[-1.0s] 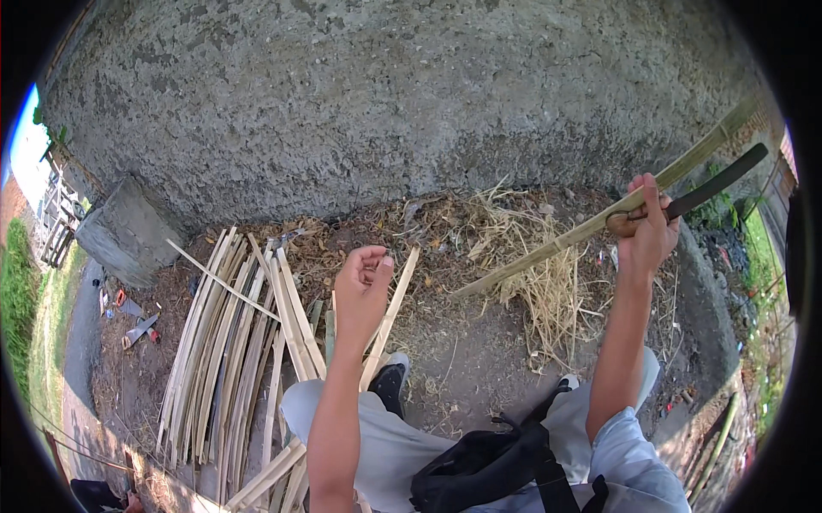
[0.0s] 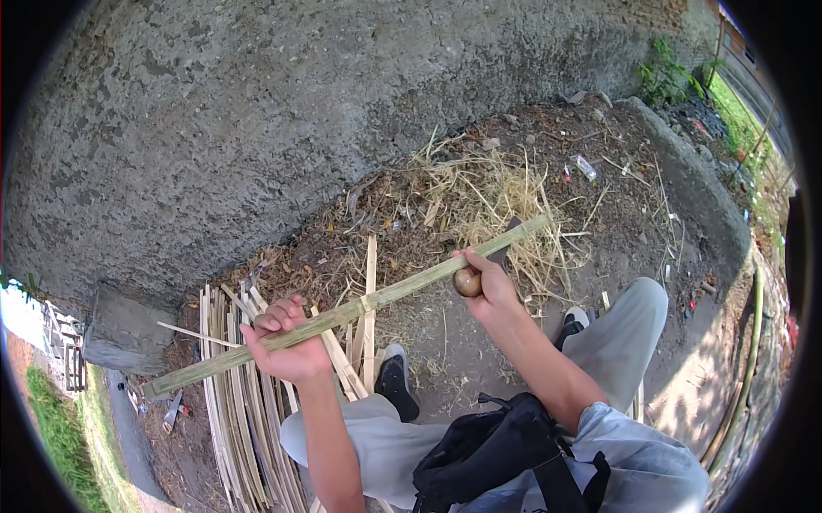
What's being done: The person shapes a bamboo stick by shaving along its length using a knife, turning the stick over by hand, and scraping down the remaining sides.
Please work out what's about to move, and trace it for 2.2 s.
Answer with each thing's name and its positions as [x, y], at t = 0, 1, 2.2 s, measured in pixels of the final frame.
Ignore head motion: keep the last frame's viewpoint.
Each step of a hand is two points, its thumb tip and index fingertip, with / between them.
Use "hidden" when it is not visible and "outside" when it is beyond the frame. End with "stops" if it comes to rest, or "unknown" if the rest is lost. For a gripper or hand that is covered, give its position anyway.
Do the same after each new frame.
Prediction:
long green bamboo strip: [360, 307] [295, 368] [291, 354]
dark-bladed knife with wooden handle: [491, 256] [459, 339] [432, 354]
left hand: [242, 323]/[268, 312] [275, 340]/[297, 364] [264, 330]/[279, 354]
right hand: [471, 248]/[467, 250] [467, 353]/[472, 349] [443, 363]/[450, 370]

